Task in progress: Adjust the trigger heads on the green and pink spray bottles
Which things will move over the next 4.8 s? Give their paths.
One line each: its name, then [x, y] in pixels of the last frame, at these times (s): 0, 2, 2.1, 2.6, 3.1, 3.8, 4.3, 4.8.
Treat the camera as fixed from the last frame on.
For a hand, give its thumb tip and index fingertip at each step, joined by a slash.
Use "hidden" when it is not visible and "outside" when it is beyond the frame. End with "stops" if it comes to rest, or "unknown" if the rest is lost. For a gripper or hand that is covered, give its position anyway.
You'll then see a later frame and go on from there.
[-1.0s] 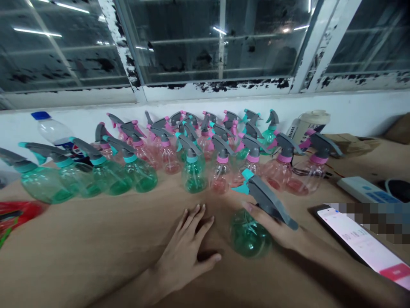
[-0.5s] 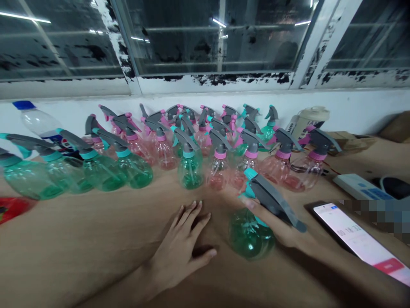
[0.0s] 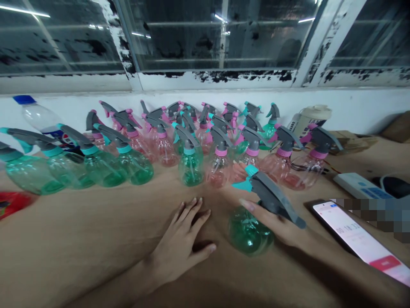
green spray bottle: hidden [258, 239] [259, 240] [251, 234] [253, 234] [269, 252] [267, 253] hidden

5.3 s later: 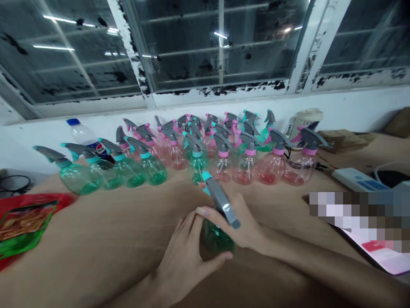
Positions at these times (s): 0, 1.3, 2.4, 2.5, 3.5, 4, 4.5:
green spray bottle: [218, 222] [171, 167] [174, 164] stops
green spray bottle: [198, 163] [197, 166] [227, 214] [233, 214] [239, 190] [239, 190] hidden
left hand: [227, 254]/[212, 214] [178, 173]/[162, 160] [235, 243]/[219, 205] [241, 247]/[223, 208] [220, 232]/[216, 203] stops
right hand: [197, 213]/[202, 192] [190, 165]/[202, 159] [228, 217]/[229, 182] [228, 214]/[229, 180] [236, 181]/[234, 178] [232, 180]/[226, 175] unknown

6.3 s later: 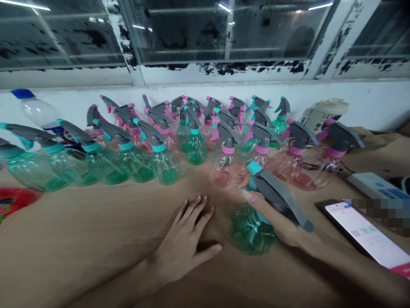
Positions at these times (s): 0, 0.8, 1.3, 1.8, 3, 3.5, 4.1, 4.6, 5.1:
green spray bottle: [256, 217] [253, 215] [255, 221] [254, 218] [253, 223] [256, 233] [213, 229] [191, 174] [192, 161]
left hand: [219, 248]/[214, 209] [220, 247]/[214, 210] [220, 248]/[214, 210] [220, 248]/[213, 210] [219, 248]/[214, 210] [220, 249]/[215, 212] [210, 243]/[200, 212] [194, 187]/[183, 167] [194, 169]/[182, 152]
right hand: [245, 192]/[238, 195] [243, 194]/[233, 185] [238, 200]/[239, 199] [235, 204]/[235, 198] [235, 205]/[234, 199] [236, 201]/[244, 206] [186, 240]/[194, 177] [230, 172]/[236, 155] [217, 170]/[230, 149]

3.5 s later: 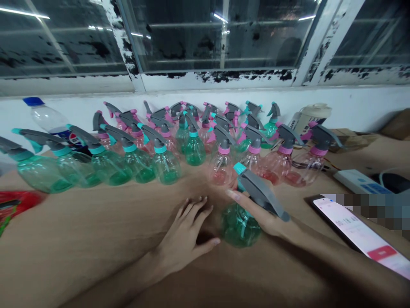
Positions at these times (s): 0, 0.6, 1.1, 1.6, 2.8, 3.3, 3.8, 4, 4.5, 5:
green spray bottle: [244, 214] [210, 215] [191, 173] [191, 161] stops
pink spray bottle: [222, 163] [222, 163] [222, 163] [221, 163] [216, 213] [214, 210] stops
left hand: [218, 241]/[213, 208] [209, 234]/[199, 207] [194, 185]/[183, 167] [193, 169]/[182, 154] [217, 194]/[224, 175] unknown
right hand: [229, 192]/[237, 197] [187, 226]/[193, 173] [226, 171]/[232, 155] [214, 169]/[225, 150] [223, 239]/[223, 204] [240, 218]/[236, 196] stops

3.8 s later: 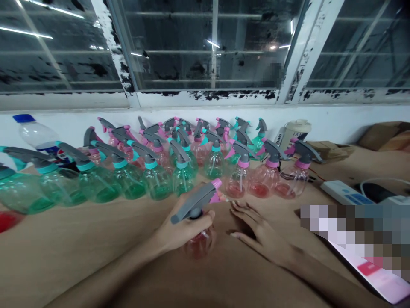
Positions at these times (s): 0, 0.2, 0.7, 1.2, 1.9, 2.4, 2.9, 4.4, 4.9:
left hand: [211, 213]/[208, 220] [219, 214]/[217, 212] [216, 211]/[206, 213] [212, 214]/[214, 209] [214, 211]/[213, 209] [214, 211]/[214, 209] [226, 210]/[221, 204] unknown

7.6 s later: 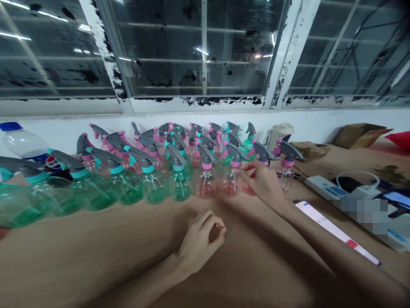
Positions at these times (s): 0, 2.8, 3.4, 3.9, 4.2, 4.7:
pink spray bottle: [232, 175] [246, 212] stops
left hand: [220, 229]/[223, 233] [213, 224]/[213, 211] stops
right hand: [238, 171]/[242, 171] [236, 192]/[240, 200] [238, 198]/[245, 205] [235, 198]/[236, 199] [237, 195]/[243, 205] [234, 199]/[240, 205]

